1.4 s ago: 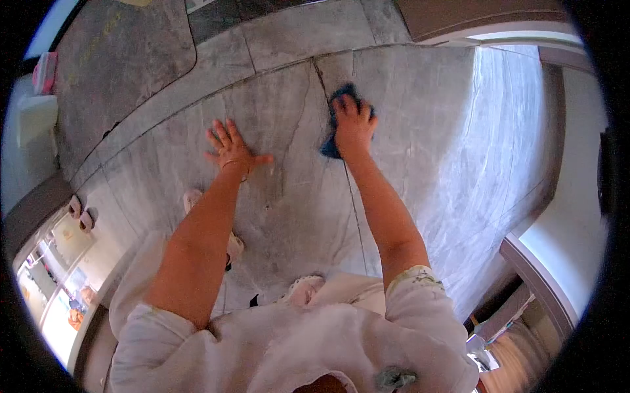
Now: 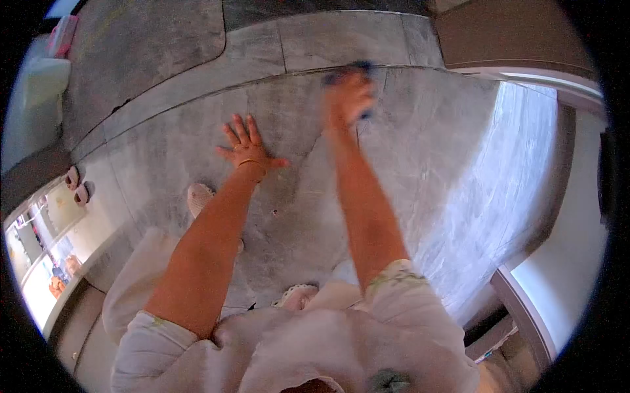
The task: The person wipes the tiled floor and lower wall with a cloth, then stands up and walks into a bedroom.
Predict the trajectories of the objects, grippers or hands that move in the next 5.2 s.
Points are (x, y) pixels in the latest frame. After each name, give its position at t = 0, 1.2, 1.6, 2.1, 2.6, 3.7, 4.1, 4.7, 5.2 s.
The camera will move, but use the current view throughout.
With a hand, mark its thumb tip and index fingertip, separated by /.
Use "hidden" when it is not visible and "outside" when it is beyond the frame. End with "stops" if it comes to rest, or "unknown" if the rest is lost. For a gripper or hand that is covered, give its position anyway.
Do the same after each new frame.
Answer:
blue cleaning cloth: (352, 86) (310, 191) (410, 215) (409, 250) (385, 258) (375, 287) (301, 237) (291, 244) (365, 327)
right hand: (339, 87)/(356, 74) (315, 206)/(302, 188) (399, 222)/(413, 218) (392, 253)/(406, 246) (383, 269)/(394, 262) (374, 294)/(379, 284) (292, 252)/(301, 237) (286, 256)/(297, 244) (364, 327)/(369, 323)

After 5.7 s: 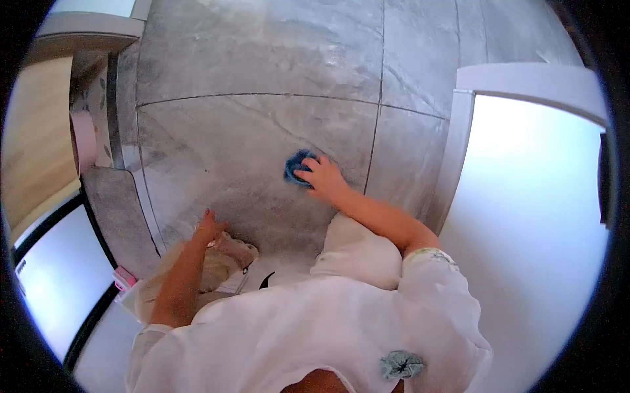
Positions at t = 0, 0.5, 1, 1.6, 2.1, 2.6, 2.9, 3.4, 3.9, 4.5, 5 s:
blue cleaning cloth: (300, 169) (297, 122) (278, 102) (419, 128) (436, 121) (436, 115) (418, 155) (440, 126) (450, 116) (453, 78) (387, 221)
left hand: (226, 223)/(211, 210) (241, 203)/(229, 190) (241, 208)/(231, 194) (242, 205)/(226, 192) (230, 186)/(223, 159) (181, 204)/(167, 175) (170, 200)/(157, 173) (166, 199)/(155, 171) (177, 203)/(159, 174) (178, 217)/(157, 191) (190, 200)/(176, 169)
right hand: (311, 187)/(303, 175) (300, 137)/(299, 128) (283, 114)/(282, 102) (404, 156)/(404, 137) (415, 133)/(427, 117) (410, 129)/(421, 116) (394, 170)/(404, 156) (424, 132)/(424, 127) (433, 121)/(439, 114) (446, 71)/(457, 66) (365, 232)/(373, 218)

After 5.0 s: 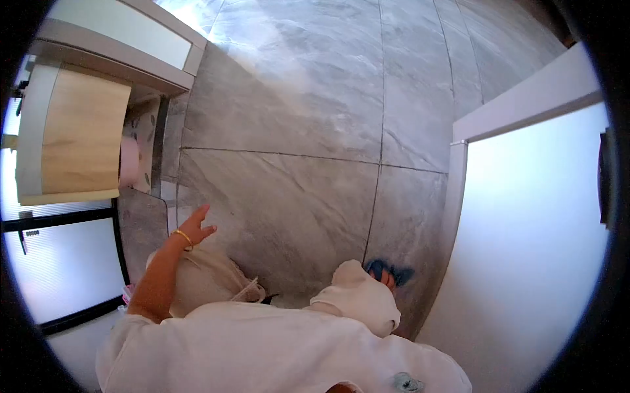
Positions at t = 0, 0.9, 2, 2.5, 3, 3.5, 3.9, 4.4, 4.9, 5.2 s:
blue cleaning cloth: (388, 273) (413, 137) (318, 170) (289, 237) (325, 392) hidden hidden hidden (394, 335) (431, 203)
left hand: (214, 229)/(207, 204) (250, 149)/(219, 144) (250, 150)/(220, 144) (166, 242)/(175, 243) outside/(152, 388) outside (137, 369)/(138, 358) (143, 359)/(144, 347) outside/(326, 385) (325, 380)/(327, 364)
right hand: (366, 283)/(374, 270) (407, 136)/(419, 127) (313, 199)/(302, 184) (291, 246)/(288, 230) outside/(351, 357) unknown

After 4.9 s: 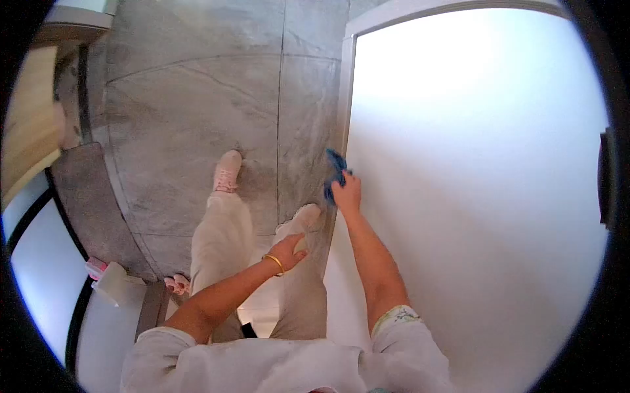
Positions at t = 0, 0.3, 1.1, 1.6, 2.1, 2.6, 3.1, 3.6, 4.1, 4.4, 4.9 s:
blue cleaning cloth: (337, 175) (342, 75) (345, 72) (329, 174) (329, 169) (307, 96) (342, 127) (326, 207) (325, 151) (318, 221) (329, 201)
left hand: (306, 252)/(302, 235) (297, 234)/(293, 221) (311, 217)/(308, 208) (311, 200)/(319, 198) (309, 206)/(316, 206) (297, 199)/(300, 195) (302, 216)/(306, 213) (297, 240)/(301, 234) (291, 248)/(292, 241) stops
right hand: (335, 182)/(345, 171) (339, 81)/(349, 70) (331, 78)/(333, 73) (323, 181)/(325, 180) (323, 177)/(323, 171) (299, 110)/(298, 95) (334, 143)/(338, 129) (324, 220)/(331, 211) (314, 160)/(326, 149) (310, 229)/(322, 223) (326, 213)/(332, 206)

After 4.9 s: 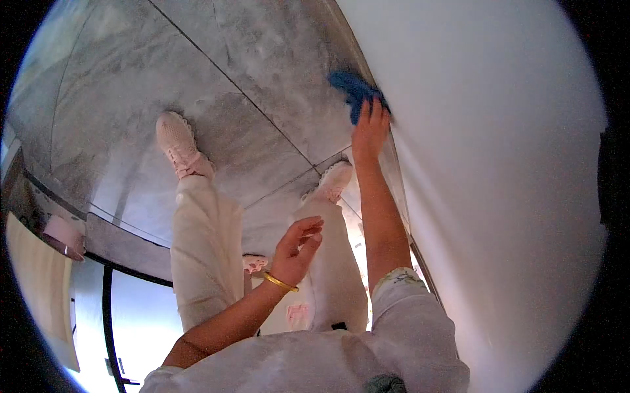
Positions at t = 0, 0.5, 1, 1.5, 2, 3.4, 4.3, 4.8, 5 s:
blue cleaning cloth: (358, 95) (342, 78) (351, 102) (281, 15) (246, 28) (248, 81) (243, 89) (254, 94) (261, 33)
left hand: (318, 238)/(318, 222) (312, 236)/(312, 218) (304, 236)/(304, 219) (291, 233)/(291, 217) (262, 221)/(262, 207) (169, 185)/(151, 186) (161, 154)/(138, 175) stops
right hand: (362, 117)/(367, 101) (320, 72)/(339, 76) (340, 122)/(360, 106) (269, 35)/(280, 15) (255, 27)/(259, 9) (251, 80)/(242, 66) (245, 92)/(236, 82) (257, 90)/(251, 78) (235, 37)/(253, 19)

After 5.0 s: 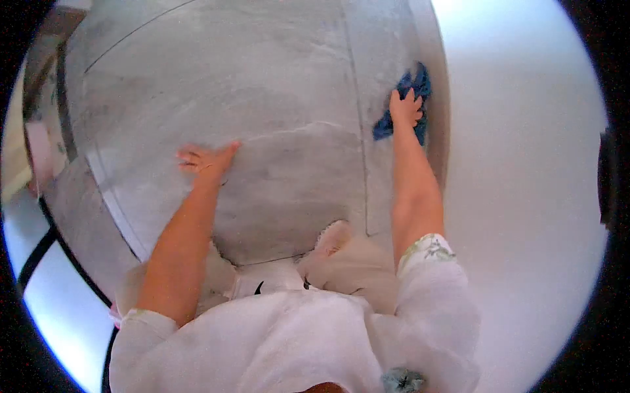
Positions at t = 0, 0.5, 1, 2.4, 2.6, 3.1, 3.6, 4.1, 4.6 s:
blue cleaning cloth: (408, 103) (325, 122) (229, 187) (139, 123) (166, 90) (114, 150) (120, 126) (185, 112) (215, 106)
left hand: (236, 145)/(185, 145) (168, 160)/(139, 173) (143, 148)/(117, 174) (145, 148)/(119, 173) (139, 148)/(117, 172) (143, 149)/(123, 171) (142, 148)/(120, 172) (135, 168)/(131, 176) (184, 262)/(186, 268)
right hand: (390, 93)/(406, 89) (329, 124)/(330, 107) (230, 205)/(219, 196) (149, 134)/(139, 127) (172, 78)/(161, 69) (112, 141)/(110, 141) (121, 123)/(117, 119) (197, 120)/(184, 108) (224, 102)/(219, 89)

